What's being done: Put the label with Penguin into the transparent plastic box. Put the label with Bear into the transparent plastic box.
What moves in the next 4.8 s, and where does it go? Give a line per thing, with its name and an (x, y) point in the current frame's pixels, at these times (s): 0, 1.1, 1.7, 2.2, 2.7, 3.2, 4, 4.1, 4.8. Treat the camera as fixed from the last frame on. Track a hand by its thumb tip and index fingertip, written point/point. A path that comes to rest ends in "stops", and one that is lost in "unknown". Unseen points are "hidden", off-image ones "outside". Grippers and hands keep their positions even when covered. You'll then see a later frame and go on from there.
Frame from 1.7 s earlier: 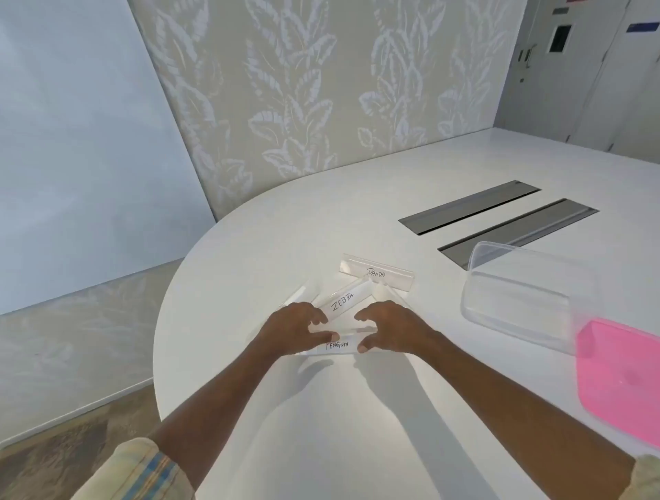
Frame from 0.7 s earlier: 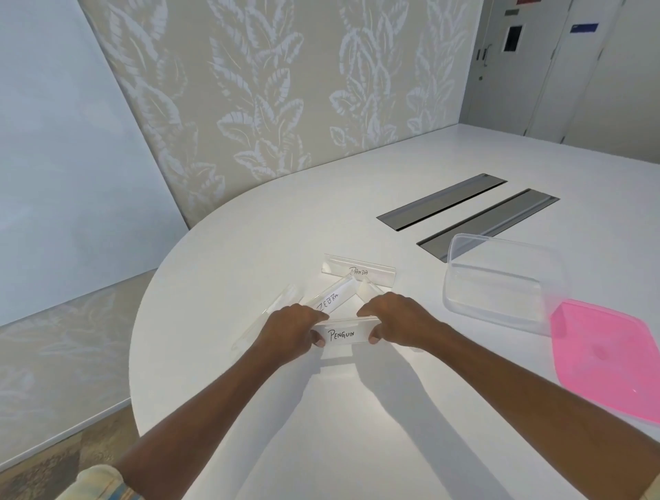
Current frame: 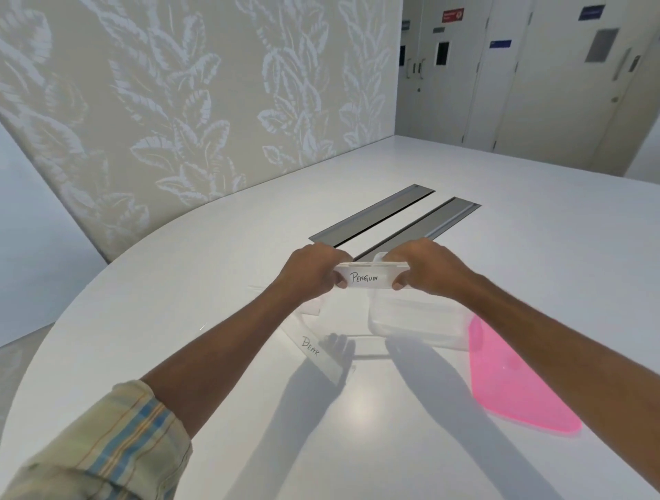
Penguin label: (369, 275) (416, 291) stops
Bear label: (312, 346) (312, 346) (312, 346) (312, 346) (312, 346) (318, 344) (338, 344) (343, 341) (398, 277)
left hand: (340, 278)/(349, 267) (393, 294)/(398, 281) (409, 257)/(405, 255) (291, 284)/(302, 281) (271, 316)/(285, 307) (278, 317)/(288, 310) (285, 322)/(303, 311) (286, 319)/(306, 308) (331, 267)/(346, 256)
right hand: (402, 285)/(390, 265) (444, 303)/(439, 287) (426, 272)/(431, 260) (376, 334)/(379, 321) (339, 395)/(343, 373) (343, 390)/(352, 365) (376, 383)/(380, 361) (382, 377)/(386, 356) (446, 290)/(455, 277)

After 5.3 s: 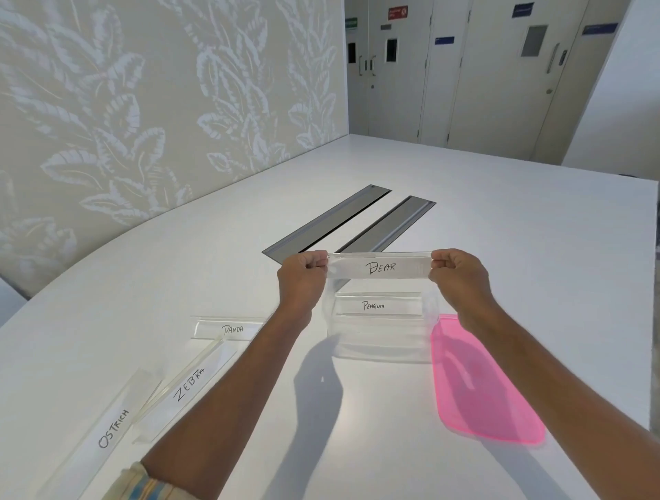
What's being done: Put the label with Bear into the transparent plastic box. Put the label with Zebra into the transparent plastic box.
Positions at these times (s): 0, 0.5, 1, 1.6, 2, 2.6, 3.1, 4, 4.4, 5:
Bear label: (381, 266) (379, 277) (380, 286) (380, 294) (380, 297) (378, 302) stops
left hand: (315, 278)/(328, 258) (321, 283)/(330, 265) (322, 295)/(331, 267) (335, 299)/(341, 283) (341, 303)/(347, 305) (331, 288)/(338, 293) (259, 303)/(269, 298) (124, 431)/(117, 419) (122, 438)/(123, 422) (131, 447)/(125, 426)
right hand: (438, 276)/(433, 257) (437, 282)/(426, 269) (437, 294)/(423, 276) (423, 302)/(423, 302) (426, 307)/(425, 307) (418, 288)/(418, 274) (361, 278)/(353, 270) (230, 344)/(225, 334) (230, 345)/(221, 337) (238, 347)/(227, 341)

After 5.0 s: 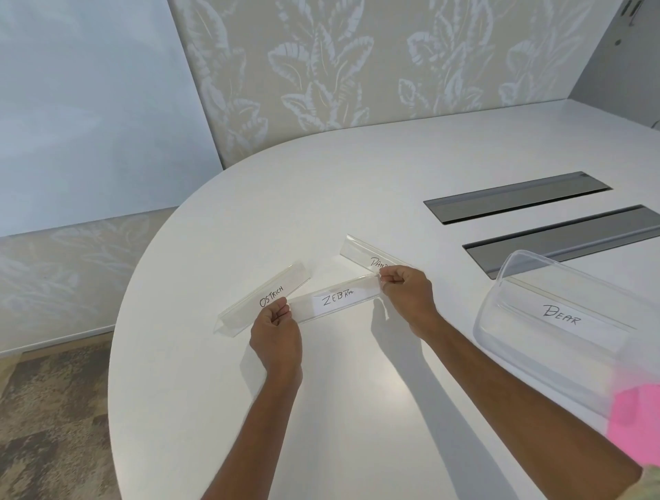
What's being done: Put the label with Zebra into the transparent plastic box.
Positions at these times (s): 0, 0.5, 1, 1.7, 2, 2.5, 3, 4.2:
Zebra label: (336, 297) (350, 295) (405, 269) (557, 254) (599, 270) (606, 289) (597, 295) (583, 312)
left hand: (284, 319)/(284, 301) (294, 309)/(297, 290) (340, 276)/(343, 255) (475, 236)/(491, 222) (511, 249)/(527, 232) (522, 266)/(544, 256) (511, 269)/(528, 244) (517, 289)/(518, 288)
right hand: (388, 285)/(379, 274) (406, 282)/(399, 275) (473, 268)/(467, 254) (653, 275)/(651, 261) outside outside outside (655, 352)/(652, 341)

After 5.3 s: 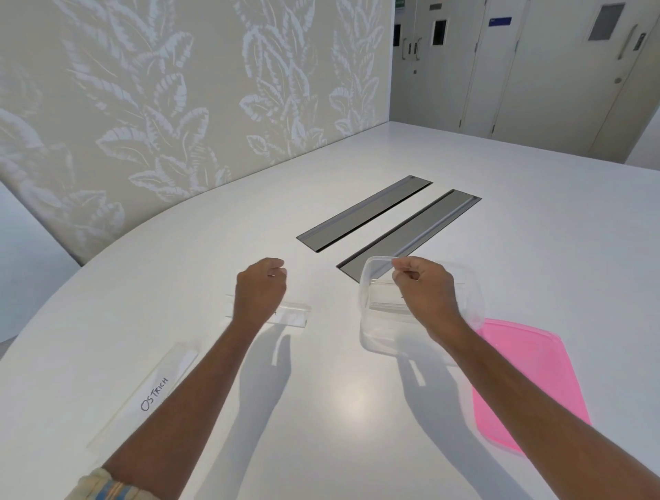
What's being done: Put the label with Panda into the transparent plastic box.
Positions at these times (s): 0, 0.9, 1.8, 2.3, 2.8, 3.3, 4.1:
Panda label: (276, 313) (266, 312) (266, 324) (268, 323) (282, 298) (361, 271) (421, 281)
left hand: (274, 271)/(278, 264) (220, 314)/(234, 294) (213, 318)/(228, 311) (213, 321)/(227, 313) (226, 298)/(238, 290) (308, 269)/(311, 255) (379, 278)/(376, 265)
right hand: (399, 273)/(391, 264) (302, 322)/(309, 307) (318, 317)/(310, 317) (324, 313)/(311, 316) (341, 285)/(331, 286) (424, 265)/(416, 264) (473, 282)/(472, 276)

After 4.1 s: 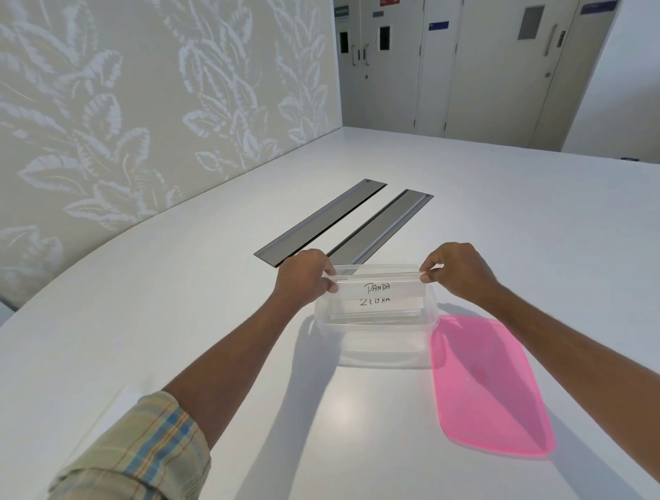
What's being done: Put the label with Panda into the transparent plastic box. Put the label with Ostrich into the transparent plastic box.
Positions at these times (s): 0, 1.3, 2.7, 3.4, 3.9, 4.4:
Ostrich label: (122, 410) (122, 410) (90, 452) (92, 455) (97, 459) (104, 461)
left hand: (334, 289)/(330, 276) (308, 293)/(284, 258) (60, 499)/(29, 482) outside outside/(22, 496) outside/(25, 493)
right hand: (425, 283)/(423, 277) (397, 272)/(401, 272) (130, 397)/(114, 372) (134, 395)/(118, 392) (148, 393)/(137, 396) (167, 402)/(153, 399)

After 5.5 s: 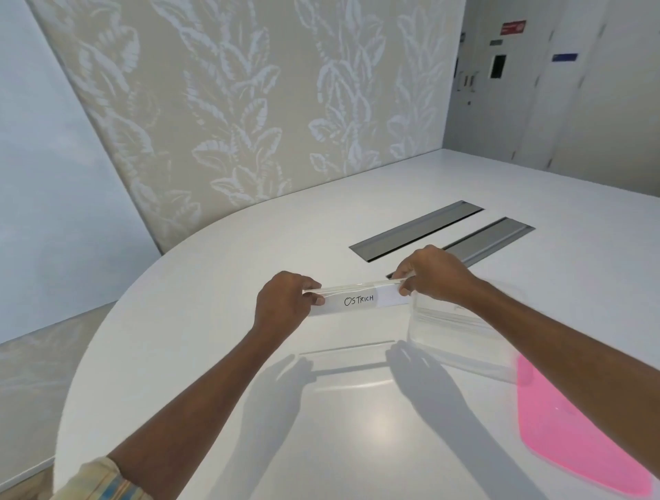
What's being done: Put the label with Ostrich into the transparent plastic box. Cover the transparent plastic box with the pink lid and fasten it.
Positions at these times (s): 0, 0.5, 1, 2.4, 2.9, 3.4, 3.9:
Ostrich label: (359, 299) (449, 282) (482, 287) (483, 304) stops
pink plastic lid: (573, 423) (573, 423) (573, 423) (573, 423) (573, 423) (573, 423) (571, 399)
left hand: (321, 293)/(321, 283) (402, 273)/(407, 264) (439, 279)/(440, 270) (456, 279)/(455, 272) (570, 400)/(573, 396) (600, 467)/(596, 449) (591, 461)/(616, 445)
right hand: (411, 291)/(403, 279) (500, 287)/(492, 275) (529, 295)/(521, 283) (529, 291)/(529, 280) (623, 385)/(623, 381) (647, 450)/(656, 459) outside

